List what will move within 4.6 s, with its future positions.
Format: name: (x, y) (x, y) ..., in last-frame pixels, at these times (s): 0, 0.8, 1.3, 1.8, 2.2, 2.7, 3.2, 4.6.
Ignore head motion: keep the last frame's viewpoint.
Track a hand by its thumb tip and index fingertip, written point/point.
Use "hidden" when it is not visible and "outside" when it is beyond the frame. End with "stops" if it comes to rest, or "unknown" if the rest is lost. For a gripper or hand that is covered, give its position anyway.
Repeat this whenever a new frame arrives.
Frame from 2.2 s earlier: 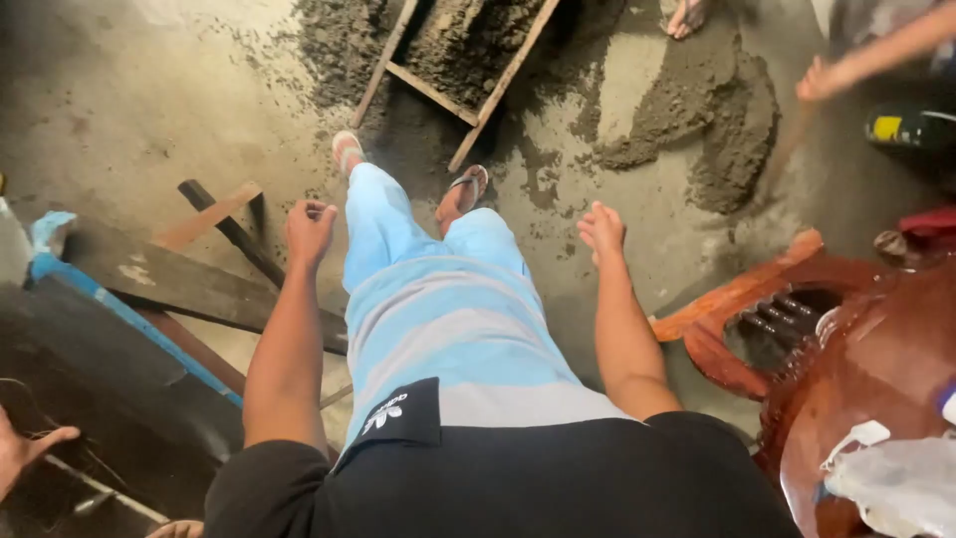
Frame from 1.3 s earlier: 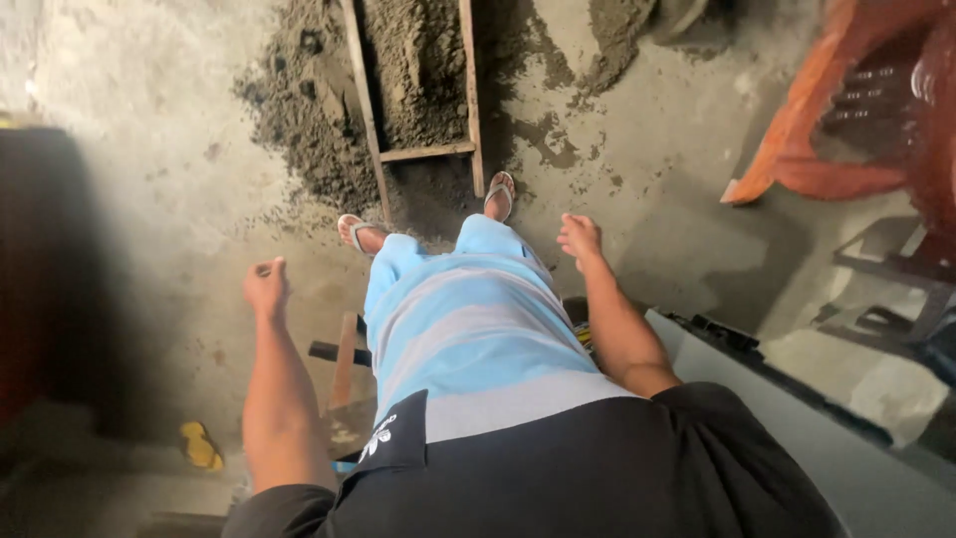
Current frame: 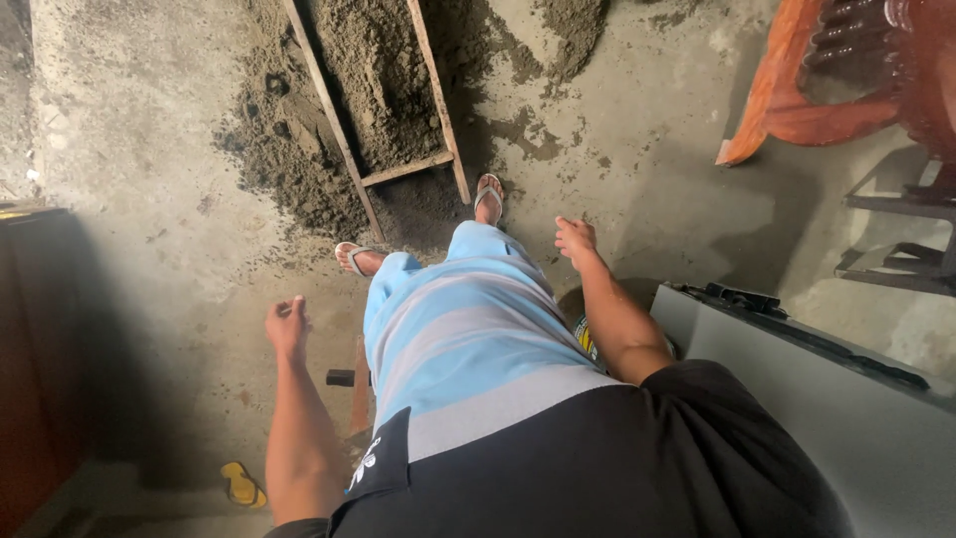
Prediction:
left hand: (301, 296)/(291, 300) (319, 300)/(310, 304) (318, 298)/(311, 302) (324, 298)/(317, 302) (324, 296)/(316, 301) (329, 255)/(322, 260) (351, 256)/(341, 261) (339, 254)/(332, 261)
right hand: (557, 218)/(564, 226) (557, 212)/(565, 221) (559, 220)/(566, 228) (560, 219)/(566, 227) (564, 215)/(571, 222) (582, 224)/(584, 232) (591, 212)/(591, 222) (567, 203)/(571, 213)

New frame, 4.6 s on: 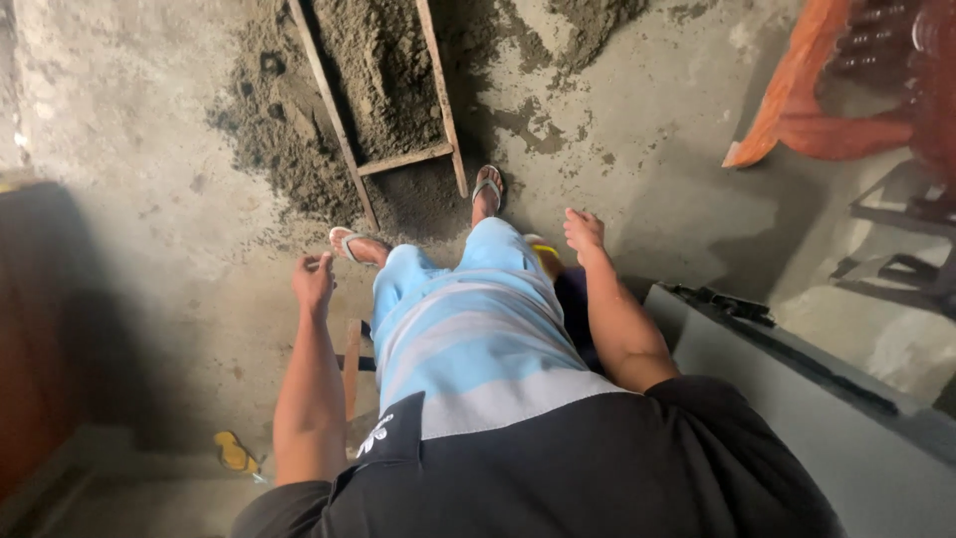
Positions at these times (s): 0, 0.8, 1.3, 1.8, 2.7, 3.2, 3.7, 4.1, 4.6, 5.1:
wooden-framed sand sieve: (381, 75) (381, 75) (381, 75) (381, 75) (381, 75) (381, 75) (391, 69) (369, 22) (411, 49) (398, 18)
left hand: (328, 251)/(321, 256) (376, 246)/(368, 253) (418, 275)/(408, 284) (415, 244)/(400, 251) (382, 260)/(353, 271) (387, 186)/(367, 199) (410, 182)/(392, 188) (358, 159)/(374, 179) (370, 219)/(376, 233) (355, 180)/(380, 204)
right hand: (565, 207)/(568, 216) (597, 185)/(604, 192) (627, 146)/(631, 151) (637, 188)/(638, 196) (561, 148)/(564, 156) (472, 145)/(495, 145) (480, 153)/(484, 159) (504, 102)/(499, 129) (549, 171)/(532, 197) (530, 103)/(518, 133)

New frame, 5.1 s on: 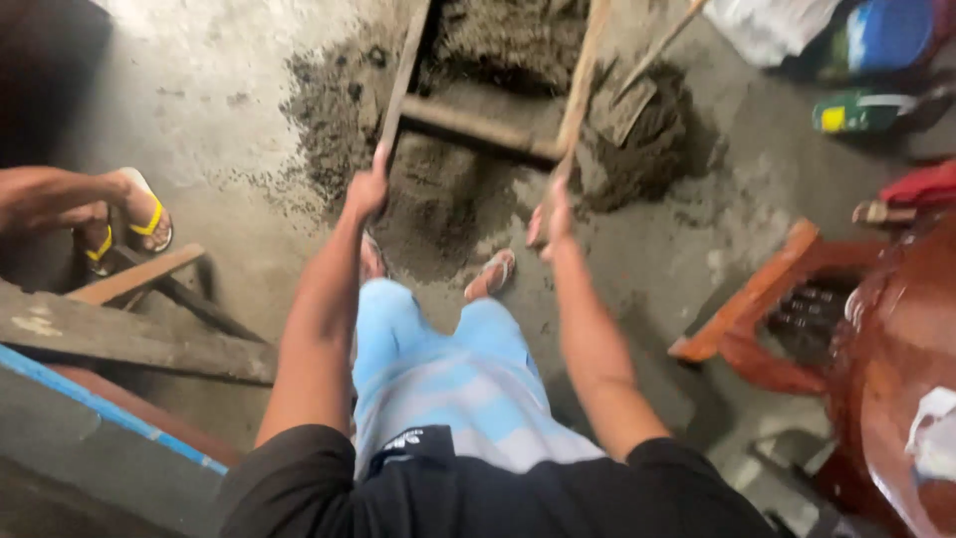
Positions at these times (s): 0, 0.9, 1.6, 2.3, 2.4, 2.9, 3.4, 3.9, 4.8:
wooden-framed sand sieve: (505, 45) (500, 61) (502, 36) (497, 63) (498, 89) (509, 66) (517, 25) (521, 7) (499, 73)
left hand: (382, 148)/(384, 190) (389, 183)/(365, 211) (397, 121)/(397, 164) (396, 131)/(392, 156) (401, 171)/(370, 189) (378, 186)/(383, 177) (377, 138)/(383, 182) (388, 104)/(379, 146) (379, 230)/(373, 235)
right hand: (560, 180)/(532, 205) (539, 215)/(510, 252) (559, 160)/(534, 181) (557, 166)/(527, 203) (543, 224)/(534, 228) (546, 211)/(514, 243) (553, 185)/(538, 190) (566, 143)/(538, 177) (531, 259)/(505, 282)

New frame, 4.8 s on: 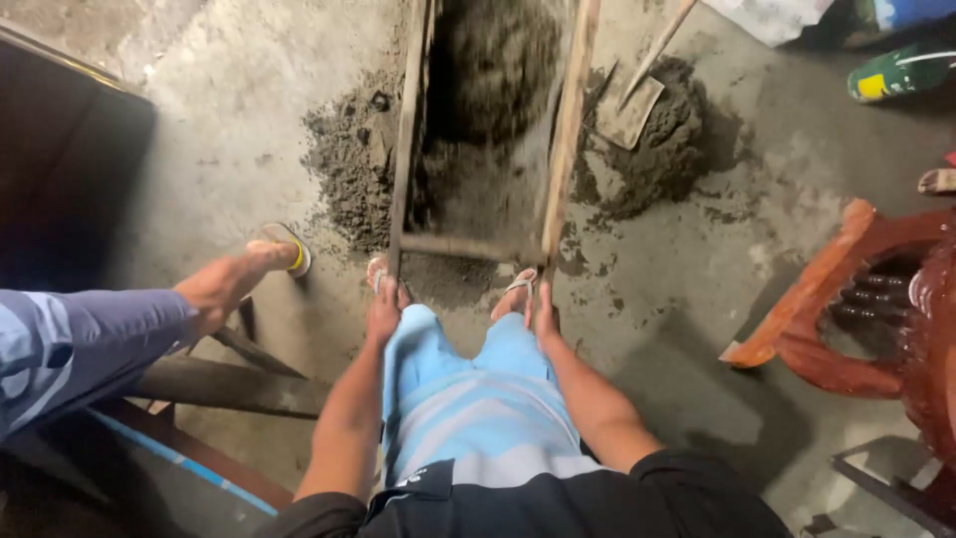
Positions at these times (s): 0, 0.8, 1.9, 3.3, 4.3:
wooden-framed sand sieve: (490, 112) (501, 79) (494, 92) (495, 119) (498, 75)
left hand: (397, 270)/(395, 275) (402, 225)/(397, 238) (388, 261)/(395, 255) (401, 274)/(405, 281) (399, 147)/(404, 185)
right hand: (550, 284)/(526, 309) (558, 232)/(541, 240) (546, 265)/(522, 303) (553, 287)/(525, 311) (578, 152)/(554, 164)

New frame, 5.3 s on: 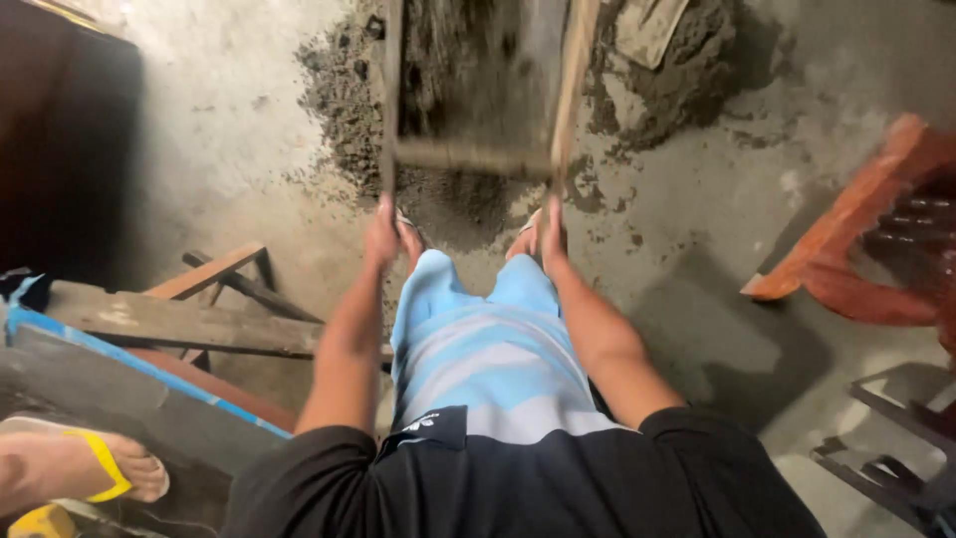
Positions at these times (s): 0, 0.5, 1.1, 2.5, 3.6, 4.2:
wooden-framed sand sieve: (485, 67) (577, 58) (581, 81) (589, 97) (495, 70) (492, 84)
left hand: (387, 194)/(390, 195) (371, 62)/(395, 104) (378, 68)/(387, 88) (388, 106)/(403, 134) (402, 169)/(410, 186) (408, 215)/(403, 216)
right hand: (556, 196)/(530, 233) (586, 65)/(549, 115) (598, 67)/(567, 112) (604, 80)/(571, 119) (577, 160)/(545, 197) (577, 213)/(547, 247)

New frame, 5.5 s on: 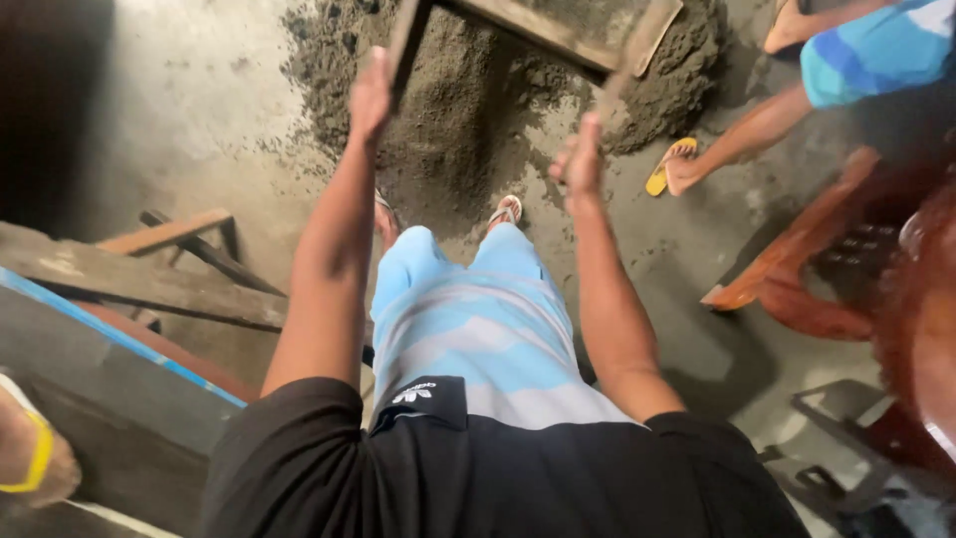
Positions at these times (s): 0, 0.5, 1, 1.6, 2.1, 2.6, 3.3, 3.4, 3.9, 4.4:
wooden-framed sand sieve: (545, 18) hidden hidden hidden hidden outside stops
left hand: (375, 48)/(394, 62) (343, 183)/(344, 182) (380, 137)/(381, 140) (426, 148)/(417, 146) (419, 135)/(412, 131) (429, 133)/(426, 134) (434, 137)/(429, 133) (432, 136)/(429, 131) (379, 165)/(380, 165) (301, 231)/(299, 232)
right hand: (596, 114)/(578, 110) (291, 71)/(311, 56) (428, 85)/(435, 78) (403, 54)/(402, 53) (410, 30)/(412, 26) (353, 11)/(361, 18) (441, 29)/(439, 31) (430, 31)/(429, 35) (420, 53)/(429, 51) (434, 192)/(442, 204)

